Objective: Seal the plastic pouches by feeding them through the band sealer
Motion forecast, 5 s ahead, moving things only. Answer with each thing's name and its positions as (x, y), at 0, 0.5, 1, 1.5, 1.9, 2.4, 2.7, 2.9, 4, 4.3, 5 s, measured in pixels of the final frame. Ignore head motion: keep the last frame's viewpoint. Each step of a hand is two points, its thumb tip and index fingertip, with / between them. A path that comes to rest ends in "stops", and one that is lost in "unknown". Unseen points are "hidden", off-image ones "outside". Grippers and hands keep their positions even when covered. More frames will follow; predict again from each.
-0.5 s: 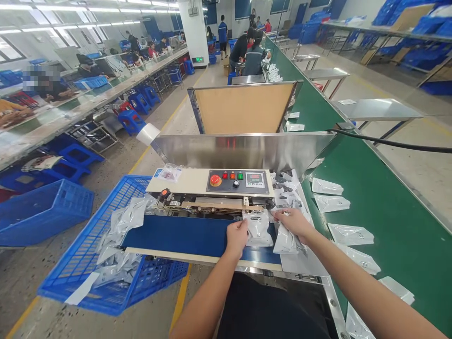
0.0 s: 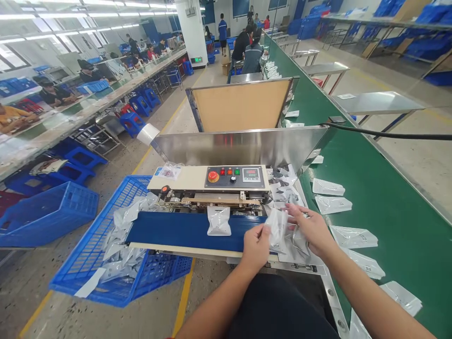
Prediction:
white plastic pouch: (298, 243) (308, 251) (289, 235) (264, 226) (281, 235) (267, 218) (240, 219) (227, 212) hidden hidden hidden
white plastic pouch: (275, 229) (281, 223) (250, 217) (162, 210) (162, 210) (162, 210) (162, 210) hidden hidden hidden hidden
left hand: (271, 225)/(276, 237) (269, 216)/(270, 234) (241, 210)/(244, 220) (262, 225)/(268, 227) (279, 225)/(283, 236) (259, 212)/(259, 220) (232, 211)/(233, 214) (220, 215)/(216, 211) outside outside outside
right hand: (285, 205)/(282, 207) (287, 220)/(292, 229) (264, 211)/(270, 218) (277, 213)/(270, 210) (288, 229)/(283, 234) (272, 211)/(277, 219) (262, 220)/(264, 229) (301, 263)/(296, 273) unknown

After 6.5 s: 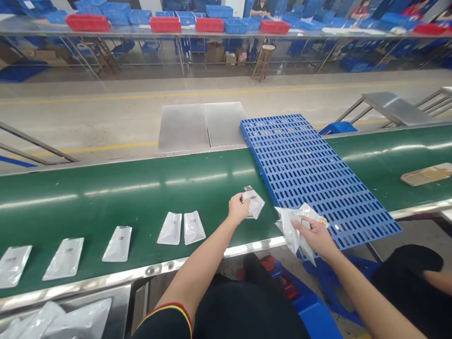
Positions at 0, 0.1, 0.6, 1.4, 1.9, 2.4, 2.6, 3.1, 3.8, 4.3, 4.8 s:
bunch of white plastic pouches: (297, 229) (309, 209) (302, 188) (299, 193) hidden hidden hidden hidden hidden hidden hidden
white plastic pouch: (253, 202) (281, 187) (287, 179) (284, 186) hidden hidden hidden hidden hidden hidden hidden
white plastic pouch: (194, 227) (194, 227) (194, 227) (222, 224) (216, 230) (166, 252) (87, 329) outside outside outside outside
white plastic pouch: (170, 228) (170, 228) (170, 228) (170, 228) (211, 228) (157, 248) (81, 320) outside outside outside outside
white plastic pouch: (117, 244) (117, 244) (117, 244) (117, 244) (117, 244) (117, 244) (67, 336) outside hidden hidden hidden
left hand: (249, 199)/(249, 196) (269, 185)/(268, 184) (280, 185)/(276, 187) (211, 282)/(212, 276) outside outside outside outside outside outside outside
right hand: (290, 222)/(291, 221) (306, 201)/(304, 200) (304, 197)/(302, 182) (221, 213)/(226, 210) (204, 221)/(210, 217) (147, 252)/(160, 243) outside/(83, 334) outside outside outside outside

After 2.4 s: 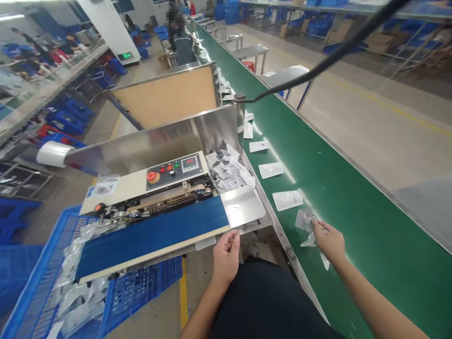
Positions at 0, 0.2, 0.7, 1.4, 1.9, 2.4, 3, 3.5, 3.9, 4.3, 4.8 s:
white plastic pouch: (314, 235) (289, 211) (245, 211) (228, 217) (236, 216) (229, 208) (201, 205) (210, 202) (193, 203) (190, 204) (181, 221)
white plastic pouch: (307, 221) (281, 200) (243, 209) (219, 209) (221, 207) (209, 205) (168, 219) (168, 219) (168, 219) (168, 219) hidden
white plastic pouch: (287, 200) (286, 202) (224, 204) (176, 217) (176, 217) (176, 217) (176, 217) hidden hidden hidden hidden
left hand: (238, 236)/(239, 232) (230, 222)/(231, 215) (213, 198)/(215, 211) (218, 215)/(219, 206) (214, 202)/(224, 202) (201, 199)/(205, 212) (212, 205)/(221, 206) (213, 196)/(217, 200) (205, 202)/(209, 208) (206, 200)/(208, 208) (169, 218)/(166, 214)
right hand: (312, 219)/(313, 224) (281, 208)/(280, 207) (228, 191)/(235, 197) (210, 194)/(215, 197) (221, 198)/(226, 202) (216, 195)/(222, 197) (220, 188)/(221, 188) (225, 191)/(232, 196) (216, 193)/(223, 197) (216, 193)/(222, 197) (273, 240)/(272, 242)

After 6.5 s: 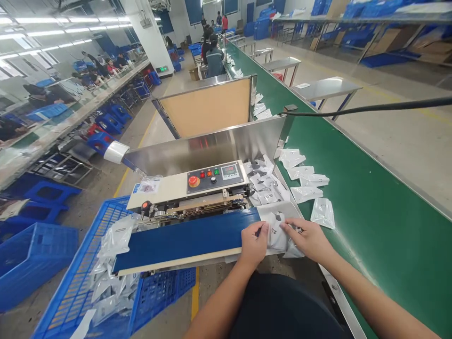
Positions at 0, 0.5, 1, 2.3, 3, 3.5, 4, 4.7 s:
white plastic pouch: (295, 245) (272, 220) (281, 231) (233, 209) (250, 212) (158, 228) stops
white plastic pouch: (288, 240) (268, 222) (265, 219) (217, 223) (217, 223) (217, 223) (99, 254) (263, 215)
white plastic pouch: (275, 232) (247, 214) (215, 223) (215, 223) hidden hidden hidden hidden
left hand: (268, 223)/(271, 225) (239, 205)/(243, 212) (272, 230)/(272, 226) (259, 230)/(256, 224) (259, 211)/(260, 224) (211, 217)/(211, 217) (111, 244)/(113, 242) (256, 210)/(256, 225)
right hand: (281, 225)/(280, 228) (256, 204)/(263, 205) (257, 201)/(257, 203) (245, 202)/(248, 207) (271, 209)/(273, 214) (248, 210)/(253, 216) (268, 215)/(270, 218) (272, 213)/(276, 222)

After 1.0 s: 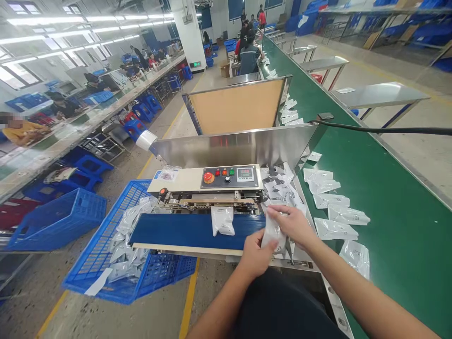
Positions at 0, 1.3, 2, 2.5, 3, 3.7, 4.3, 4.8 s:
white plastic pouch: (290, 247) (248, 218) (262, 220) (173, 214) (173, 214) (173, 214) (173, 214) hidden
white plastic pouch: (274, 229) (224, 221) (224, 221) (224, 221) (122, 224) (273, 224) (238, 215) (226, 220)
left hand: (279, 241)/(279, 237) (265, 237)/(264, 230) (268, 218)/(268, 231) (219, 214)/(219, 213) (131, 218)/(133, 216) (266, 216)/(263, 231) (233, 211)/(235, 218) (226, 216)/(225, 211)
right hand: (268, 208)/(268, 210) (256, 206)/(258, 212) (282, 219)/(283, 225) (257, 215)/(261, 222) (278, 224)/(279, 228) (282, 223)/(285, 233) (248, 216)/(250, 225) outside

